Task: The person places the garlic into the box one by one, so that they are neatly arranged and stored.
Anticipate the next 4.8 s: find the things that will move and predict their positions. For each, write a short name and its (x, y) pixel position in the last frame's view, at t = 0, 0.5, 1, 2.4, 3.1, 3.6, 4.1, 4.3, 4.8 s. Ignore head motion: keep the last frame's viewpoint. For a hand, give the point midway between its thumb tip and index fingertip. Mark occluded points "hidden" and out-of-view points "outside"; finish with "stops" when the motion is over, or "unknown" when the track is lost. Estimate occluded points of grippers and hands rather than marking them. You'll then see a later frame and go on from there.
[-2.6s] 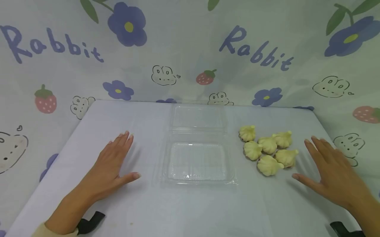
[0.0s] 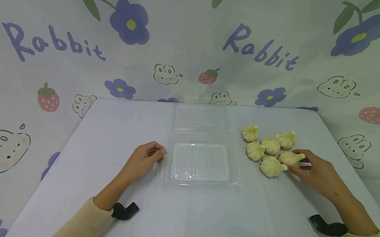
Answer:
white garlic bulb: (290, 159) (289, 159) (290, 159) (292, 155) (286, 147) (273, 143) (247, 136) (234, 136) (209, 137)
right hand: (289, 161) (290, 163) (290, 163) (292, 159) (289, 153) (275, 147) (248, 140) (235, 139) (209, 140)

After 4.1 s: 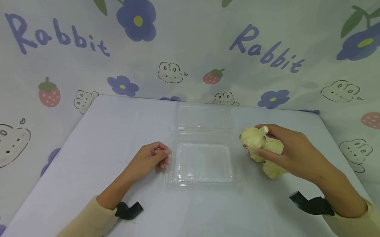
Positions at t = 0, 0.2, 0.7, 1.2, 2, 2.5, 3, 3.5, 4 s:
white garlic bulb: (253, 138) (241, 137) (215, 137) (197, 142) (185, 151) stops
right hand: (254, 142) (241, 140) (214, 141) (196, 144) (184, 154) (185, 155) (189, 153) (200, 149) (226, 148)

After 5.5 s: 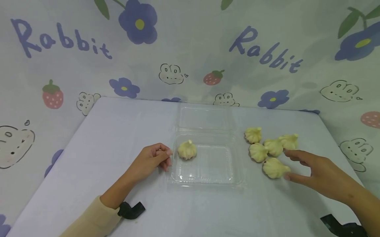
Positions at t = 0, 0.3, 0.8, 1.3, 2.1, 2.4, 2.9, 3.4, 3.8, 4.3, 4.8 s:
white garlic bulb: (274, 169) (274, 169) (274, 168) (274, 167) (275, 167) (274, 167) (275, 166) (276, 167) (271, 167) (263, 164) (252, 162)
right hand: (283, 166) (280, 166) (275, 168) (274, 170) (276, 170) (276, 170) (276, 170) (277, 171) (272, 170) (263, 168) (251, 166)

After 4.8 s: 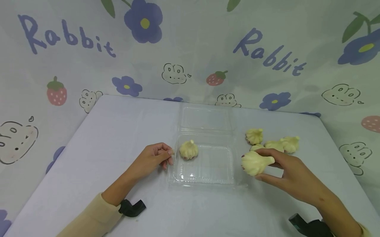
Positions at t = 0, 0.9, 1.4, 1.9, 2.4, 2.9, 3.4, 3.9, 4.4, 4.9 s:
white garlic bulb: (254, 163) (222, 159) (200, 164) (190, 168) (189, 169) stops
right hand: (253, 167) (222, 163) (200, 166) (189, 169) (187, 170) (185, 171) (186, 172) (190, 171) stops

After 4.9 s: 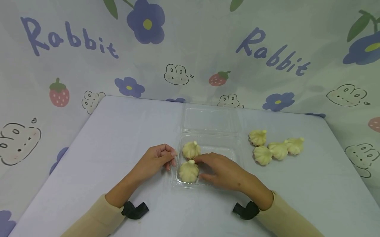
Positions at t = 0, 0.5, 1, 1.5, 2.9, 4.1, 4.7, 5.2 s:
right hand: (193, 171) (196, 169) (205, 168) (225, 166) (280, 155) (303, 146) (299, 145) (295, 145)

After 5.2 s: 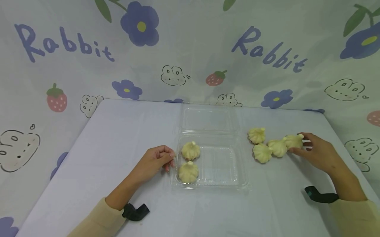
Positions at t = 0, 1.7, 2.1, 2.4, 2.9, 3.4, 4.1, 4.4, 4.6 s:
white garlic bulb: (293, 142) (294, 143) (294, 143) (294, 143) (294, 142) (294, 142) (298, 141) (301, 138) (300, 136)
right hand: (294, 143) (292, 144) (293, 144) (292, 144) (292, 145) (293, 145) (297, 142) (300, 140) (299, 138)

